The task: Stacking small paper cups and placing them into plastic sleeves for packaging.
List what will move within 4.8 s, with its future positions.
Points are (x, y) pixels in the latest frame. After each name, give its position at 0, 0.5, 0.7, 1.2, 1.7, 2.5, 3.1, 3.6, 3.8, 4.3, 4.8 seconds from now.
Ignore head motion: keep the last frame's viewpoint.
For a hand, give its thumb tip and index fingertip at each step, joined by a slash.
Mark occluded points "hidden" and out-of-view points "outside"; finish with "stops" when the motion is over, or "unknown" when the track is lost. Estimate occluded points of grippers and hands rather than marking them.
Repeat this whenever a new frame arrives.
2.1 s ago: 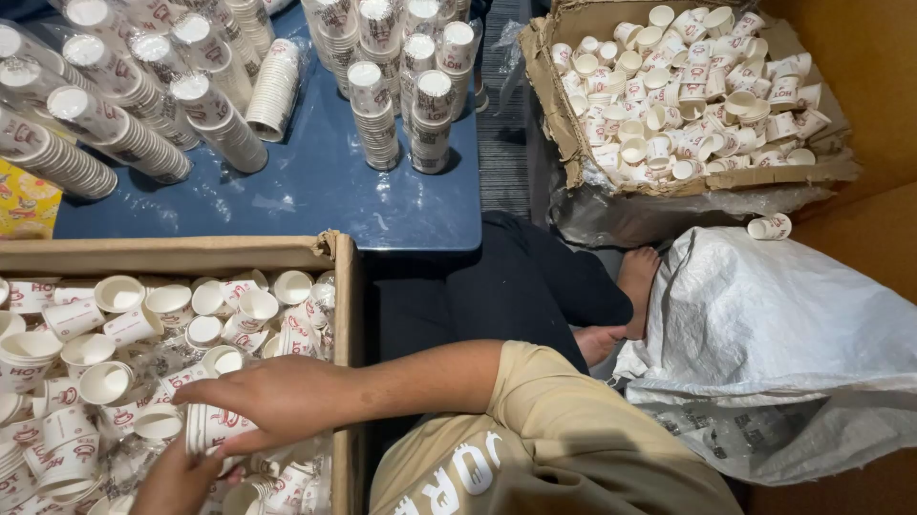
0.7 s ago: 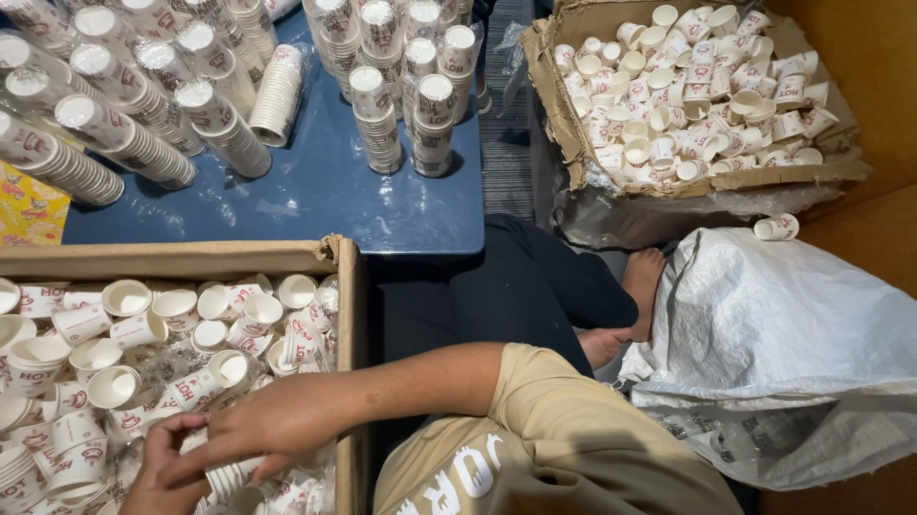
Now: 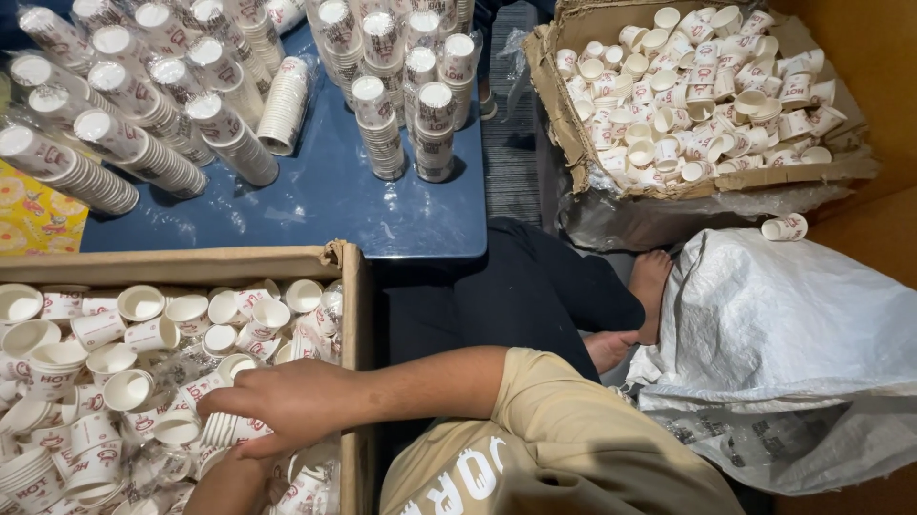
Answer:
stack of white paper cups: (236, 428) (234, 426) (230, 393) (218, 415) (220, 395) (199, 390) (218, 460) (193, 438) (216, 444) (184, 427) (191, 435)
short stack of nested paper cups: hidden hidden hidden hidden hidden hidden hidden (204, 462) (126, 456) hidden hidden
left hand: (268, 480)/(286, 449) (240, 445)/(237, 430) (160, 431)/(156, 425) (152, 451)/(154, 439) unknown
right hand: (243, 459)/(201, 417) (245, 458)/(200, 413) (256, 409)/(201, 364) (250, 451)/(192, 409) (241, 431)/(196, 386) (206, 428)/(180, 367) (246, 481)/(162, 459) (223, 466)/(151, 413) (254, 461)/(174, 413) (231, 468)/(149, 399) (242, 463)/(149, 399)

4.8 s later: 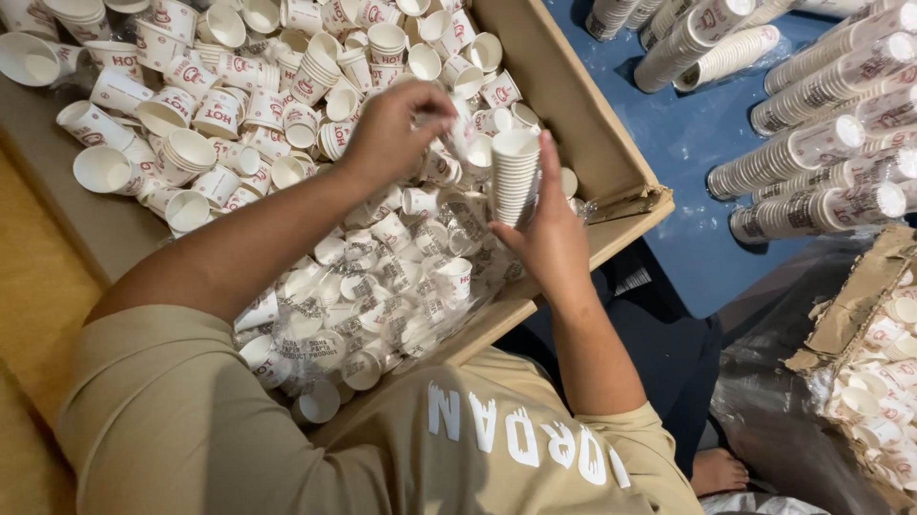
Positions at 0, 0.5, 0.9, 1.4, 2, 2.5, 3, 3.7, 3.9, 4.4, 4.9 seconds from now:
stack of white paper cups: (514, 179) (488, 208) (526, 172) (520, 179) (484, 208) (567, 162) (574, 166) (580, 184) (578, 218) (545, 188) (589, 179)
clear plastic sleeve: hidden hidden hidden hidden hidden hidden hidden (447, 159) (457, 172) (461, 216) (493, 193)
left hand: (452, 132)/(453, 127) (481, 182)/(489, 168) (452, 175)/(447, 157) (442, 195)/(450, 166) (485, 174)/(482, 171) (453, 260)/(471, 191) (443, 263)/(423, 243) (432, 124)/(431, 136) (431, 149)/(438, 154) (477, 185)/(465, 182) (467, 172)/(460, 134)
right hand: (489, 228)/(554, 133) (484, 258)/(521, 152) (483, 224)/(575, 135) (485, 226)/(577, 135) (476, 264)/(516, 148) (519, 204)/(649, 152) (536, 196)/(671, 157) (539, 222)/(661, 171) (534, 264)/(653, 177) (506, 239)/(629, 150) (542, 204)/(680, 173)

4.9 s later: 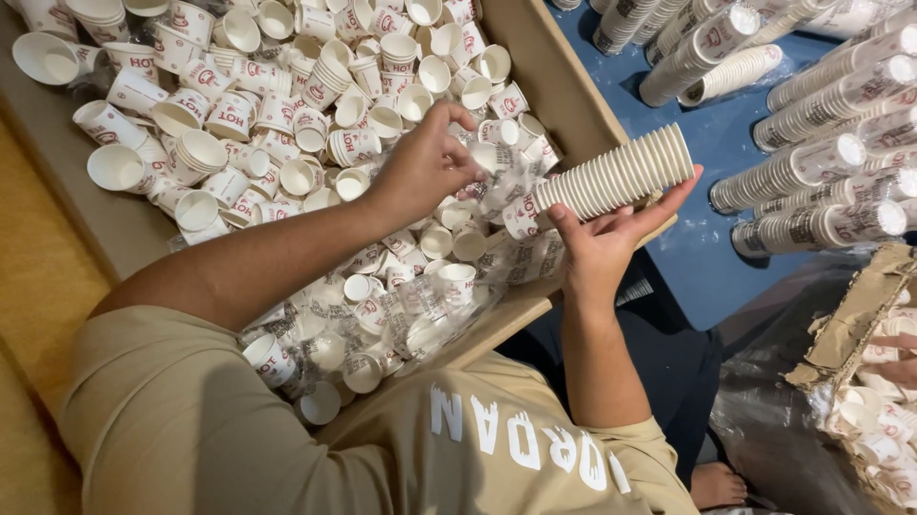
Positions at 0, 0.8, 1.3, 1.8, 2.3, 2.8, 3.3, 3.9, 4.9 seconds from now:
stack of white paper cups: (602, 182) (632, 191) (632, 190) (635, 190) (629, 185) (610, 182) (634, 184) (595, 222) (552, 211)
clear plastic sleeve: (504, 193) (491, 221) (480, 222) (493, 221) (487, 212) (494, 242) (510, 239) (506, 239) (492, 238)
left hand: (479, 171)/(473, 132) (486, 177)/(489, 163) (493, 188)/(481, 168) (489, 164)/(496, 156) (471, 168)/(480, 169) (489, 217)/(500, 195) (495, 235)/(502, 190) (503, 269)/(510, 194) (497, 254)/(517, 192)
right hand: (553, 206)/(693, 179) (583, 209)/(678, 179) (586, 205)/(673, 180) (588, 205)/(675, 179) (588, 199)/(678, 176) (571, 206)/(635, 163) (586, 208)/(655, 168) (529, 240)/(663, 193) (532, 251)/(638, 185)

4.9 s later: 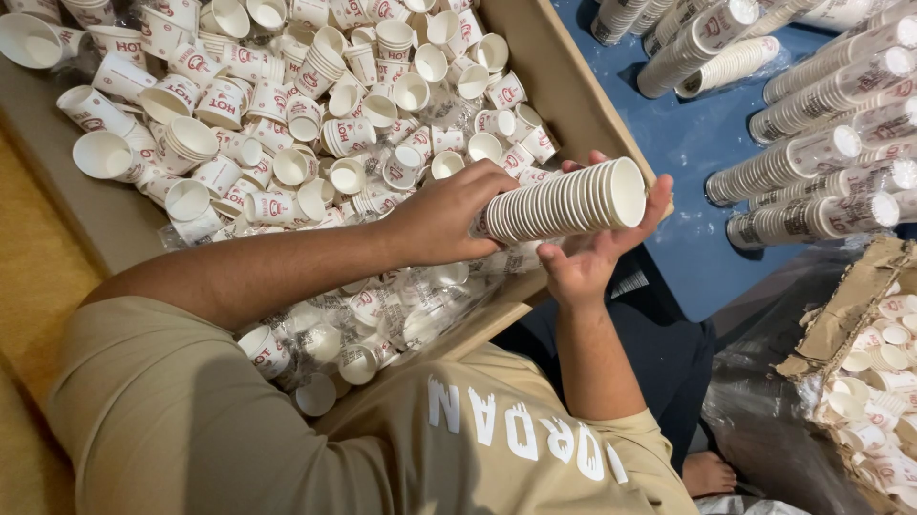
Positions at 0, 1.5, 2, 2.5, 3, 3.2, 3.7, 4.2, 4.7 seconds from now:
stack of white paper cups: (552, 205) (498, 184) (508, 195) (506, 187) (498, 200) (499, 202) (509, 210) (501, 238) (489, 255)
clear plastic sleeve: (490, 232) (484, 202) (498, 217) (500, 219) (501, 231) (502, 231) (509, 231) (505, 238) (489, 255)
left hand: (495, 248)/(516, 186) (497, 215)/(516, 147) (493, 177)/(517, 150) (491, 174)/(513, 143) (485, 187)/(515, 158) (495, 197)/(520, 154) (512, 213)/(523, 145) (506, 230)/(505, 205) (506, 210)/(511, 171)
right hand: (532, 245)/(639, 180) (487, 242)/(534, 168) (522, 220)/(547, 213) (525, 222)/(547, 207) (535, 223)/(547, 216) (542, 219)/(541, 209) (551, 218)/(550, 213) (557, 235)/(562, 229) (500, 239)/(525, 199)

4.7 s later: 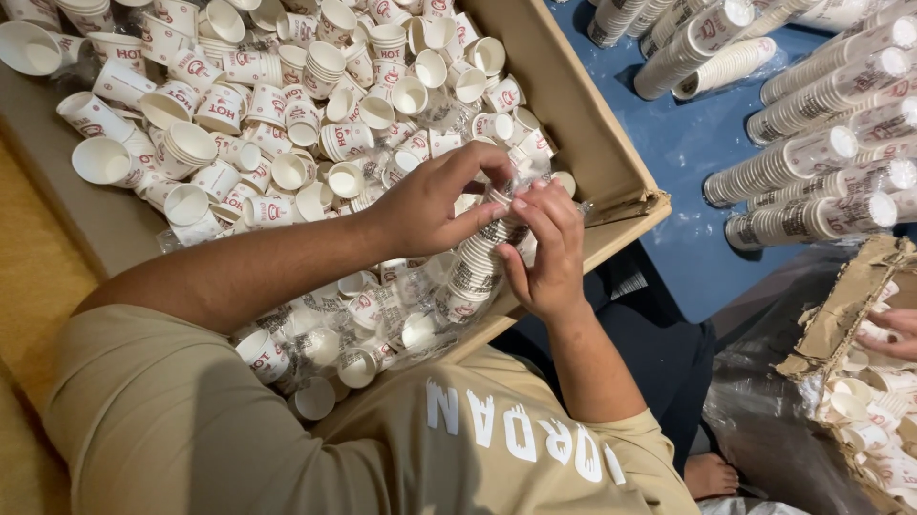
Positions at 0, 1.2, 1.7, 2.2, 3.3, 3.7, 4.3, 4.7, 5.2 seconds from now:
stack of white paper cups: (483, 257) (510, 238) (454, 226) (763, 219) (789, 142) stops
clear plastic sleeve: (483, 257) (510, 238) (454, 226) (763, 219) (789, 142) stops
stack of white paper cups: hidden hidden hidden hidden hidden hidden hidden (489, 180) (526, 173)
left hand: (501, 213)/(504, 174) (497, 213)/(484, 192) (453, 146)/(464, 167) (476, 184)/(485, 190) (495, 221)/(495, 214) (437, 276)/(463, 245) (341, 249)/(337, 249) (386, 225)/(376, 198) (414, 218)/(435, 204)
right hand: (495, 242)/(519, 202) (516, 233)/(550, 197) (474, 263)/(493, 199) (659, 214)/(717, 202) (716, 174)/(803, 176) (682, 200)/(726, 174) (350, 274)/(334, 225) (472, 200)/(494, 157) (511, 188)/(533, 150)

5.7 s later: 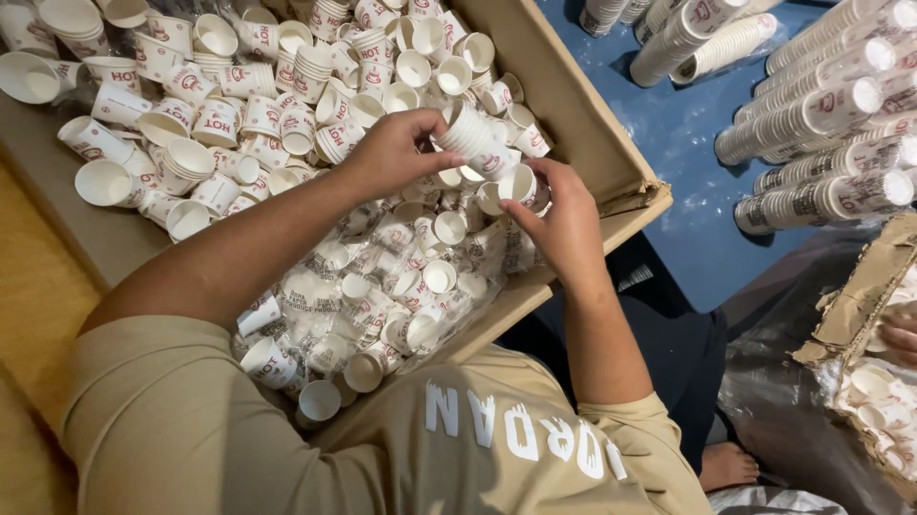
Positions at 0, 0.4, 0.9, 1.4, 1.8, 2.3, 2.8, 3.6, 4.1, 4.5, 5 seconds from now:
stack of white paper cups: (521, 186) (501, 182) (541, 164) (498, 189) (505, 187) (486, 204) (497, 197) (626, 155) (526, 177) (553, 174) (564, 170)
left hand: (456, 170)/(439, 160) (480, 200)/(473, 181) (424, 199)/(431, 179) (481, 220)/(482, 142) (348, 156)/(333, 132) (442, 176)/(464, 138) (457, 201)/(498, 148) (375, 174)/(377, 168) (486, 208)/(500, 151) (469, 225)/(466, 178) (430, 231)/(453, 207)
right hand: (504, 206)/(531, 161) (494, 220)/(515, 156) (510, 199)/(567, 136) (490, 231)/(506, 164) (498, 222)/(521, 158) (491, 236)/(500, 175) (493, 242)/(522, 145) (600, 172)/(695, 143) (522, 203)/(572, 142) (519, 214)/(618, 136) (531, 200)/(630, 139)

